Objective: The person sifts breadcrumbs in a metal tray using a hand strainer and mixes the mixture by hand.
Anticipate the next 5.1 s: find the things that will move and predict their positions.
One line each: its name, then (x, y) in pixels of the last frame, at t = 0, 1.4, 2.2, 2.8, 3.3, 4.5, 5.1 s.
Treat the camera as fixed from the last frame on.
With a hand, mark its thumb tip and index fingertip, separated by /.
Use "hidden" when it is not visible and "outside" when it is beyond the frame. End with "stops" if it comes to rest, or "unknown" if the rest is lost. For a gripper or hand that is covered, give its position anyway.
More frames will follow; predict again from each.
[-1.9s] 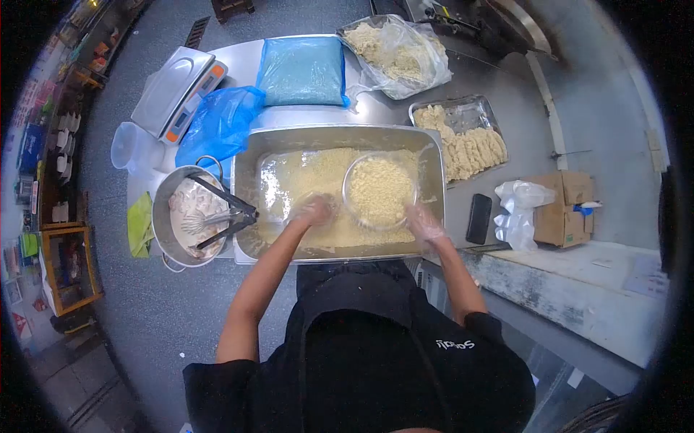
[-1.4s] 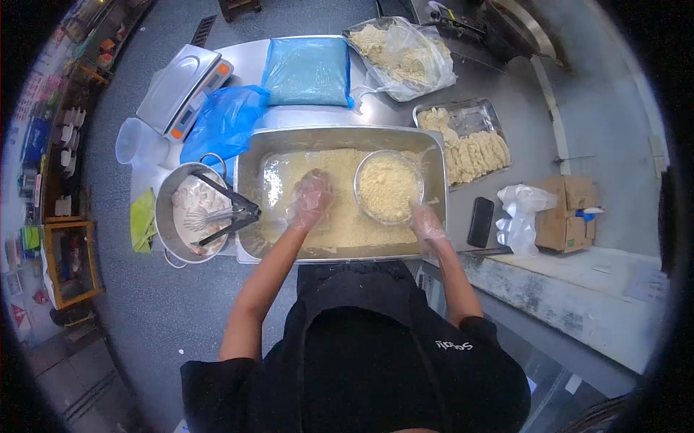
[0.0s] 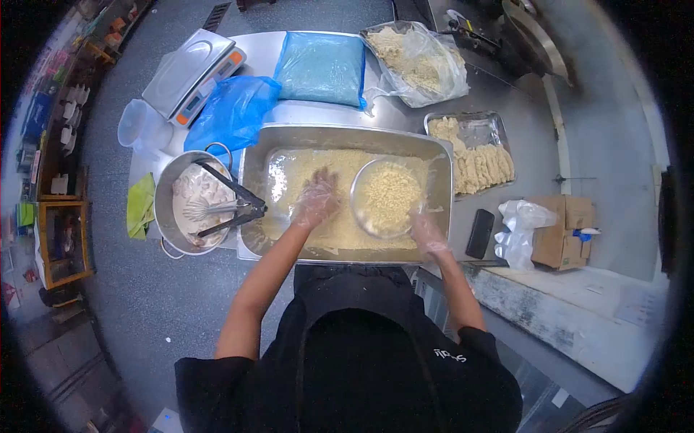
round mesh hand strainer with red handle: (388, 198) (387, 196) (386, 198) (379, 198) (393, 186) (383, 186) (236, 333)
left hand: (339, 198)/(333, 172) (336, 198)/(333, 173) (333, 194)/(334, 173) (333, 194)/(333, 173) (337, 196)/(333, 173) (312, 221)/(310, 218) (256, 343)/(253, 341)
right hand: (413, 210)/(414, 220) (411, 207)/(413, 220) (409, 211)/(409, 221) (409, 207)/(408, 213) (410, 209)/(408, 217) (411, 196)/(411, 206) (263, 314)/(277, 311)

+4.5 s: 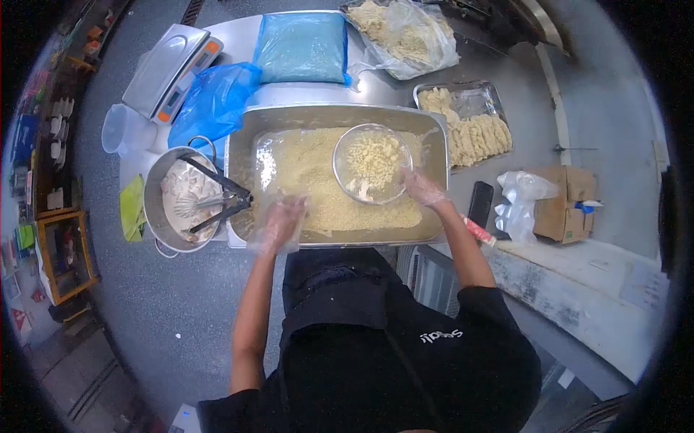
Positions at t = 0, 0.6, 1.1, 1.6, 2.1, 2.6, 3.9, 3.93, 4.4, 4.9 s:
round mesh hand strainer with red handle: (373, 163) (236, 326) (240, 202) (214, 250) (263, 305) (273, 288) (223, 228) stops
left hand: (302, 205)/(300, 202) (261, 331)/(258, 330) (337, 396)/(343, 398) (324, 388)/(326, 387) (254, 313)/(261, 308) (293, 374)/(295, 370) (314, 374)/(317, 376) (307, 373)/(313, 374) (322, 357)/(321, 356) (361, 367)/(364, 367)
right hand: (404, 172)/(405, 182) (261, 304)/(276, 300) (260, 203)/(265, 199) (236, 249)/(230, 242) (298, 302)/(303, 303) (305, 285)/(305, 286) (298, 246)/(297, 248) (301, 246)/(300, 248) (312, 261)/(314, 266) (290, 264)/(292, 259)

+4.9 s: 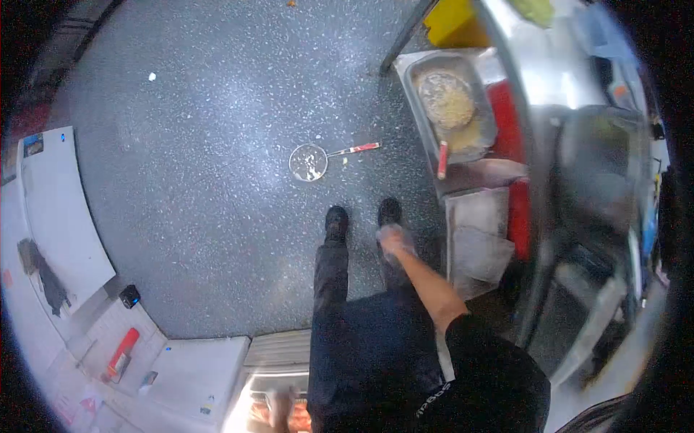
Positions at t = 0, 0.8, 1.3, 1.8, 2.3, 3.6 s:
round mesh hand strainer with red handle: (309, 162) (393, 124) (450, 115) (450, 115) hidden hidden
left hand: (289, 383)/(290, 384) (313, 323)/(312, 325) (302, 345)/(298, 344) (345, 310)/(331, 296) (579, 365)/(575, 355) (582, 312)/(583, 296)
right hand: (383, 233)/(386, 230) (406, 194)/(404, 187) (446, 220)/(446, 224) (537, 405)/(529, 394) (568, 311)/(561, 312) (645, 326)/(650, 303)

